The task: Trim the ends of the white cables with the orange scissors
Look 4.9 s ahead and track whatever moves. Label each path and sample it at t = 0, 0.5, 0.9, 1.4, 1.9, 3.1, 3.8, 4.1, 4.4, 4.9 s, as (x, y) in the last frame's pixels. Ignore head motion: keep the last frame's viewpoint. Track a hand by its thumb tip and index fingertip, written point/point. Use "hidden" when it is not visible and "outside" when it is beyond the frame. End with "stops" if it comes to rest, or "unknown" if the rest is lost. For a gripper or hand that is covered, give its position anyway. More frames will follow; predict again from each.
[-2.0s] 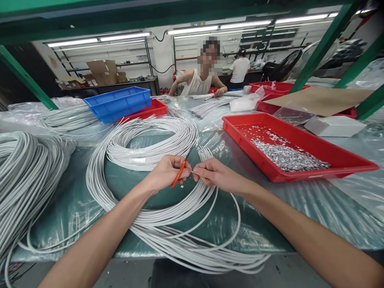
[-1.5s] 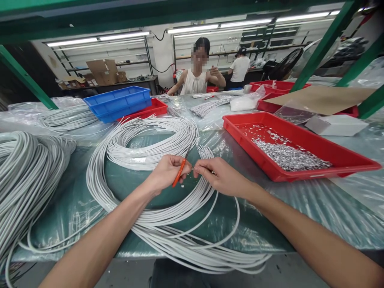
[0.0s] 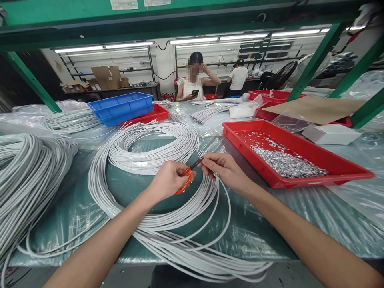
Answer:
orange-handled scissors: (189, 174) (186, 177) (184, 168) (183, 167) (182, 167) (188, 173) (188, 176) (187, 174) (187, 174) (184, 169)
left hand: (198, 175)/(188, 184) (203, 177)/(191, 188) (198, 169)/(193, 169) (196, 171)/(192, 172) (193, 170)/(191, 173) (195, 174)/(183, 181) (203, 176)/(188, 187) (201, 175)/(187, 185) (202, 175)/(188, 187) (200, 170)/(190, 176)
right hand: (201, 159)/(201, 169) (204, 159)/(202, 164) (198, 166)/(196, 174) (197, 169)/(195, 178) (197, 169)/(195, 177) (203, 160)/(201, 170) (203, 160)/(202, 164) (204, 156)/(201, 166) (202, 158)/(202, 164) (202, 158)/(200, 167)

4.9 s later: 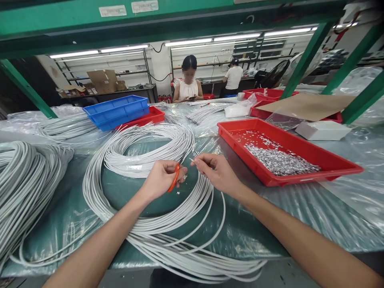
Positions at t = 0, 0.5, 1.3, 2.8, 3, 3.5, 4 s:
left hand: (192, 171)/(184, 178) (189, 171)/(185, 172) (189, 166)/(184, 175) (189, 168)/(186, 171) (187, 171)/(185, 173) (185, 169)/(177, 182) (190, 168)/(180, 177)
right hand: (194, 160)/(193, 168) (189, 167)/(189, 175) (191, 168)/(189, 174) (189, 168)/(188, 178) (189, 168)/(187, 179) (190, 174)/(185, 178) (189, 170)/(188, 176)

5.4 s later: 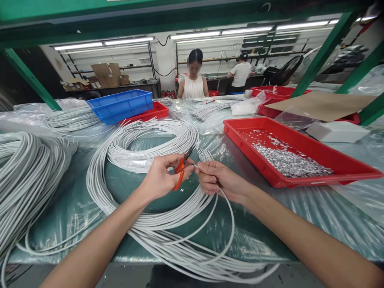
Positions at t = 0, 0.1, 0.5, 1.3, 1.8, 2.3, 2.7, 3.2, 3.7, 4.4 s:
white cable: (233, 224) (233, 224) (231, 222) (235, 231) (233, 226) (237, 227) (233, 226) (230, 222) (227, 219) (226, 222)
left hand: (193, 173)/(193, 166) (192, 173)/(192, 165) (195, 172)/(192, 167) (198, 170)/(191, 170) (198, 168)/(194, 171) (198, 174)/(200, 173) (196, 176)/(195, 175) (198, 168)/(193, 170) (184, 166)/(183, 169) (184, 163)/(177, 171)
right hand: (196, 163)/(198, 174) (196, 163)/(197, 174) (195, 162)/(196, 173) (194, 167)/(200, 178) (196, 166)/(198, 181) (199, 172)/(205, 187) (197, 169)/(200, 182) (197, 167)/(197, 175) (200, 157)/(199, 164) (200, 155)/(197, 162)

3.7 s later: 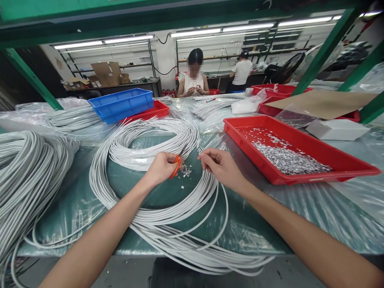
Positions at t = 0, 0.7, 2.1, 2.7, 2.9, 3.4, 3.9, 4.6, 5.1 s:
orange-handled scissors: (178, 162) (178, 162) (180, 164) (180, 166) (181, 164) (181, 165) (185, 169) (188, 174) (189, 174)
white cable: (227, 214) (225, 218) (240, 264) (241, 273) hidden hidden hidden hidden hidden
white cable: (206, 216) (206, 216) (206, 216) (208, 211) (216, 204) (213, 187) (223, 211) stops
left hand: (184, 164)/(184, 167) (184, 161)/(178, 169) (186, 164)/(180, 167) (183, 165)/(176, 171) (183, 165)/(175, 171) (187, 162)/(174, 170) (196, 171)/(182, 175) (202, 175)/(192, 180) (205, 174)/(195, 181)
right hand: (200, 155)/(199, 162) (200, 153)/(197, 159) (282, 246)/(290, 263) (208, 178)/(224, 180) (216, 162)/(224, 166) (203, 140)/(207, 146) (204, 149)/(200, 158) (203, 155)/(203, 168) (203, 156)/(208, 168)

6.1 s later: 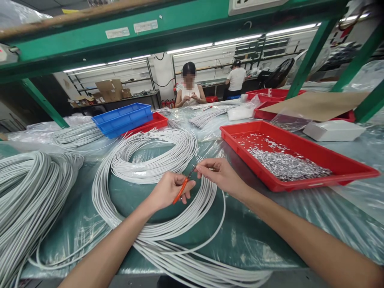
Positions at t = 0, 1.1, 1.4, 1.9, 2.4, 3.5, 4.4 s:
orange-handled scissors: (184, 186) (177, 173) (179, 176) (180, 176) (178, 177) (181, 184) (176, 176)
white cable: (223, 219) (222, 226) (222, 227) (224, 230) (227, 233) (231, 239) (234, 227)
left hand: (199, 183)/(189, 196) (193, 174)/(188, 176) (194, 177)/(188, 176) (193, 178)/(187, 179) (193, 179)/(190, 176) (199, 195)/(191, 191) (186, 175)/(183, 179)
right hand: (196, 166)/(196, 174) (192, 173)/(192, 182) (191, 174)/(191, 181) (191, 174)/(191, 185) (189, 175)/(192, 187) (193, 189)/(205, 200) (199, 160)/(198, 168)

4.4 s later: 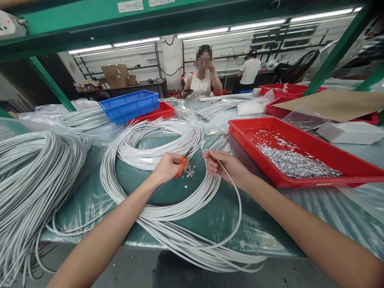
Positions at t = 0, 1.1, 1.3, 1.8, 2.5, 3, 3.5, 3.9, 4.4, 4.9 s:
orange-handled scissors: (182, 164) (186, 164) (187, 166) (185, 166) (184, 166) (181, 163) (186, 169) (187, 169) stops
white cable: (240, 214) (265, 276) (274, 254) (277, 251) stops
white cable: hidden hidden hidden hidden (222, 191) (212, 188) (212, 194) stops
left hand: (192, 164)/(189, 168) (191, 168)/(186, 173) (189, 168)/(186, 173) (186, 167)/(182, 172) (187, 166)/(180, 171) (185, 158)/(177, 165) (194, 166)/(183, 173) (196, 169)/(185, 174) (199, 172)/(190, 178) (199, 172)/(190, 179)
right hand: (207, 150)/(205, 158) (288, 227)/(299, 230) (239, 183)/(249, 182) (217, 164)/(220, 162) (220, 165)/(225, 166) (195, 148)/(197, 149) (202, 151)/(201, 160) (205, 151)/(203, 160) (201, 155)/(199, 164) (201, 156)/(198, 165)

